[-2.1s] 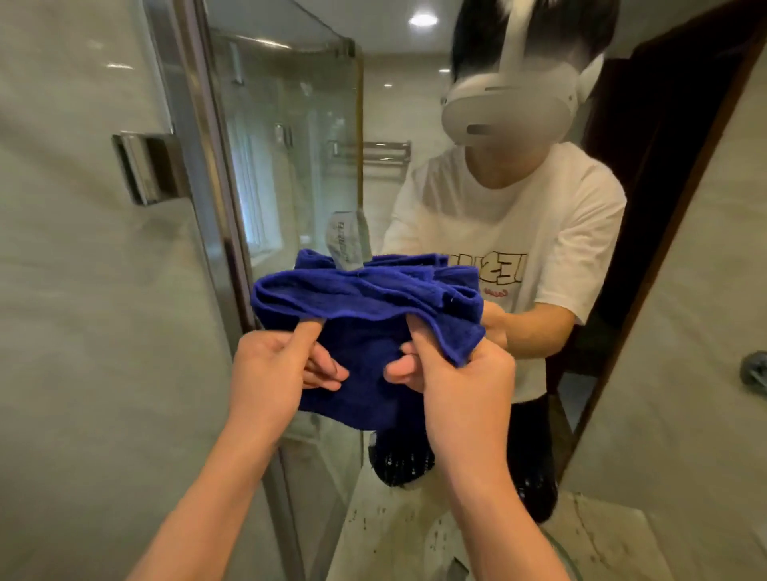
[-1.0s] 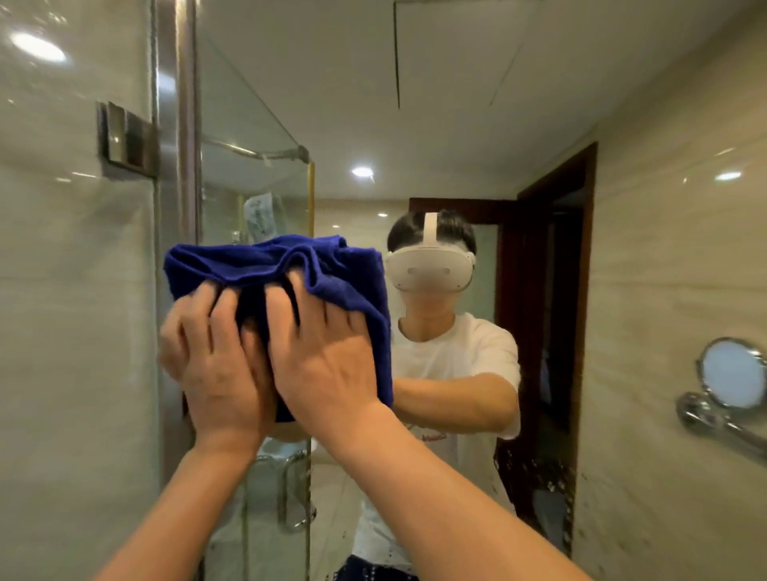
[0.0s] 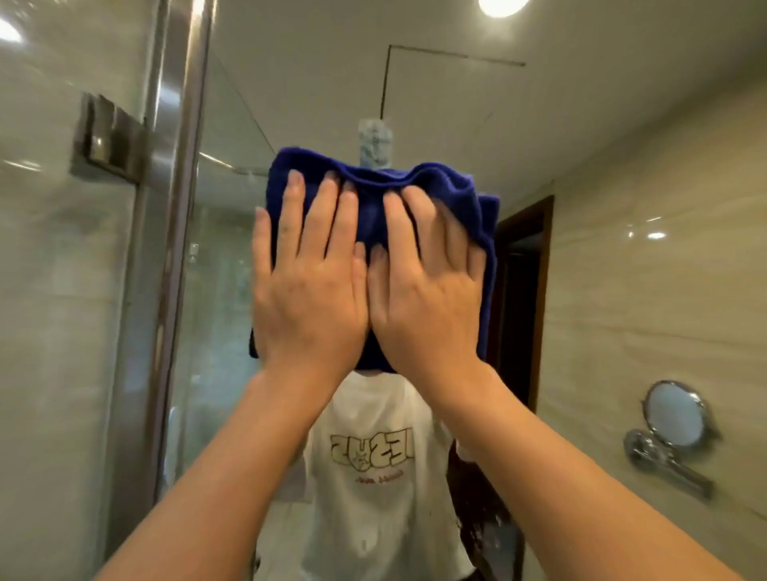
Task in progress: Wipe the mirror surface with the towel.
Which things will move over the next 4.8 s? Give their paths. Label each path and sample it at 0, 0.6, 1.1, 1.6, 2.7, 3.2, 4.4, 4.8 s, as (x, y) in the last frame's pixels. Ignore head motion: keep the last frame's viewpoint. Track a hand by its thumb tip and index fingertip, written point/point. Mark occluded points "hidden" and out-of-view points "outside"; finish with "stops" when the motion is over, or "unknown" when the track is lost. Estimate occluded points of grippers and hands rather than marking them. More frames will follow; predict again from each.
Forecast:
blue towel: (375, 264) (265, 454) (274, 438) (371, 469) outside outside outside outside
left hand: (353, 243)/(339, 186) (247, 454)/(219, 398) (312, 429)/(283, 392) (345, 469)/(312, 405) outside outside outside outside
right hand: (387, 238)/(402, 195) (280, 438)/(293, 384) (295, 445)/(311, 390) (394, 456)/(407, 402) outside outside outside outside

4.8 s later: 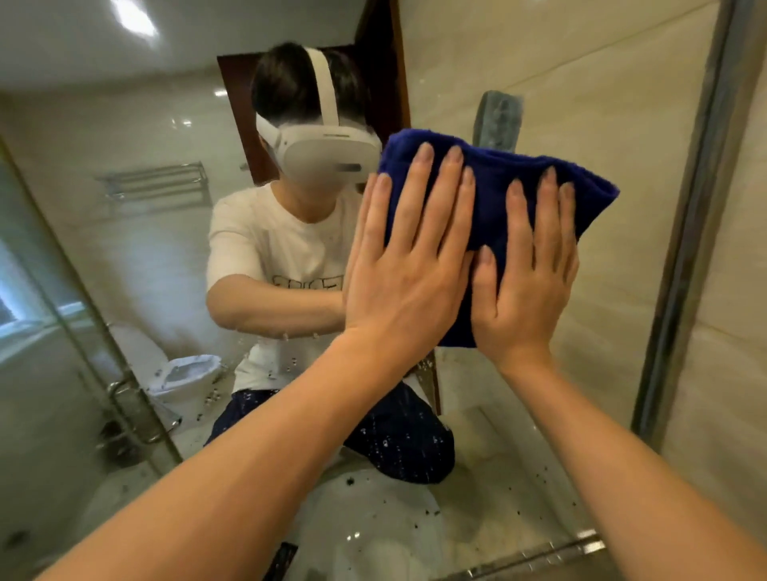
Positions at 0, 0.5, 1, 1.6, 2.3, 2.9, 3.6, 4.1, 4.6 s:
blue towel: (485, 234) (276, 279) (363, 216) (72, 330) outside outside outside outside (8, 372)
left hand: (460, 234)/(451, 167) (263, 276)/(222, 206) (326, 222)/(312, 145) (60, 330)/outside outside outside outside outside (10, 375)/outside
right hand: (492, 238)/(524, 185) (295, 276)/(318, 214) (366, 229)/(406, 171) (105, 314)/(94, 248) outside outside outside outside (39, 365)/(25, 303)

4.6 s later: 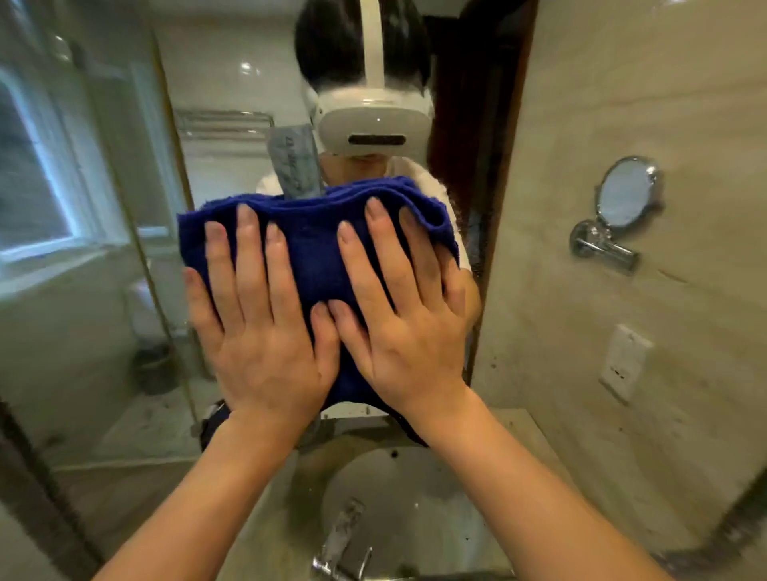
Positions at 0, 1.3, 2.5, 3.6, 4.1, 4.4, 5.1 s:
blue towel: (318, 287) outside (341, 330) (127, 423) (122, 485) outside outside
left hand: (307, 290)/(258, 224) outside (304, 333)/(296, 271) (116, 437)/(6, 431) (82, 539)/(55, 499) outside outside
right hand: (339, 286)/(357, 224) outside (334, 342)/(379, 294) (157, 406)/(119, 362) (141, 479)/(129, 388) outside/(116, 535) outside

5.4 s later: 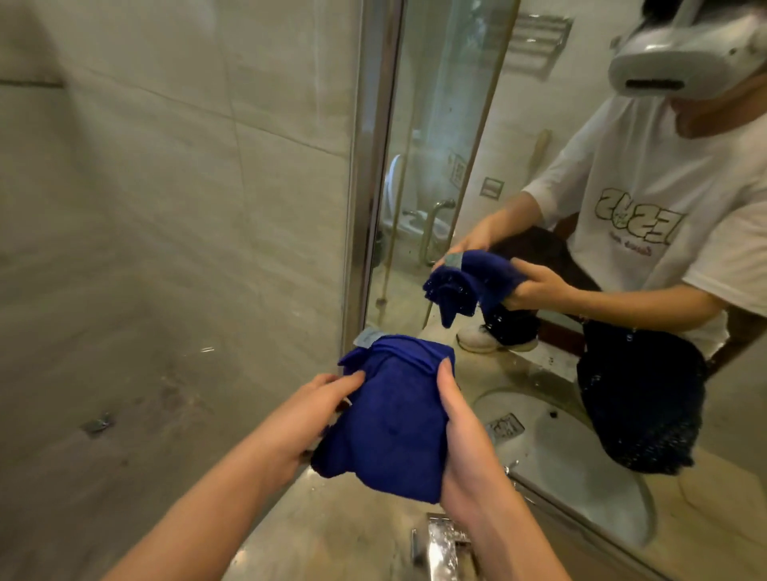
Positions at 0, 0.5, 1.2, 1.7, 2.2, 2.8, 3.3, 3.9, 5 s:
blue towel: (389, 417) (403, 411) (419, 348) (452, 122) (459, 105) (453, 95) (647, 89) (670, 218) outside
left hand: (369, 372)/(369, 384) (378, 383)/(398, 390) (380, 325)/(368, 298) (387, 67)/(386, 62) (416, 52)/(384, 71) (456, 101)/(434, 33) (652, 95)/(653, 3) (667, 221)/(652, 154) unknown
right hand: (441, 359)/(384, 369) (462, 349)/(413, 356) (468, 329)/(489, 298) (588, 31)/outside (570, 61)/(596, 52) (492, 76)/(506, 12) (717, 47)/outside (724, 193)/(766, 160) unknown

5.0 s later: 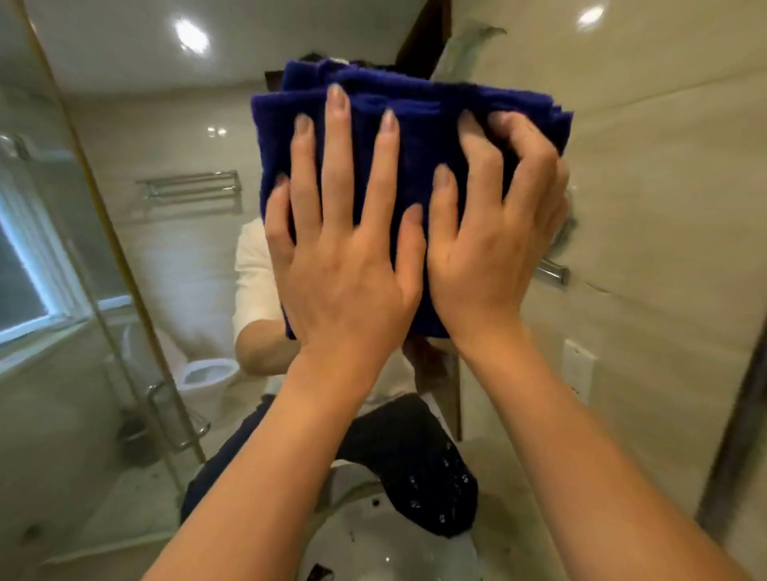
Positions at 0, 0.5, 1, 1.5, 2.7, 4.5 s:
blue towel: (410, 204) (500, 386) (662, 335) (586, 393) (608, 412) hidden
left hand: (402, 204)/(369, 126) (493, 389)/(501, 329) (706, 360)/(737, 303) (605, 409)/(630, 361) (635, 443)/(663, 401) unknown
right hand: (457, 157)/(473, 115) (537, 375)/(566, 342) (696, 365)/(742, 347) (602, 422)/(647, 408) (603, 431)/(668, 441) unknown

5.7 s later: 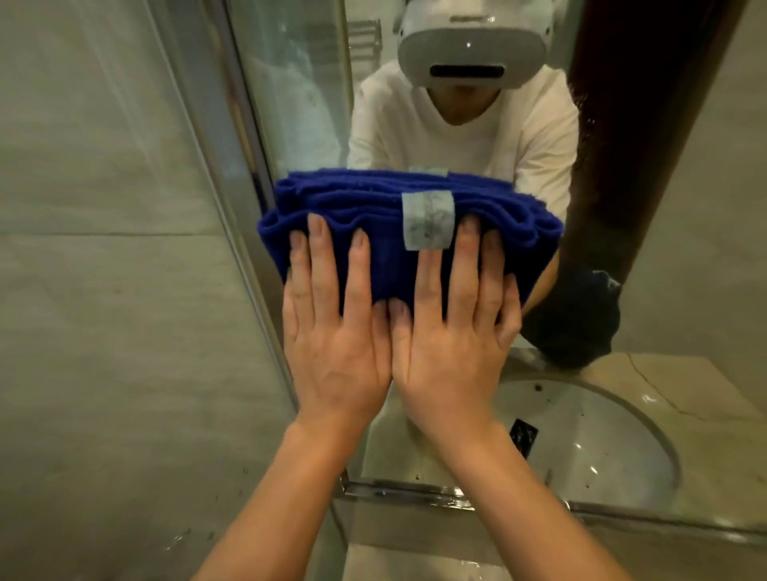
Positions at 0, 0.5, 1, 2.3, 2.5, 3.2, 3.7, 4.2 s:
blue towel: (405, 258) (407, 240) (411, 361) (476, 382) (421, 377) (541, 376) (498, 372) (749, 385)
left hand: (375, 286)/(340, 232) (389, 286)/(350, 221) (396, 390)/(379, 343) (435, 355)/(452, 396) (375, 349)/(398, 392) (501, 332)/(505, 380) (483, 347)/(475, 379) (731, 341)/(717, 411)

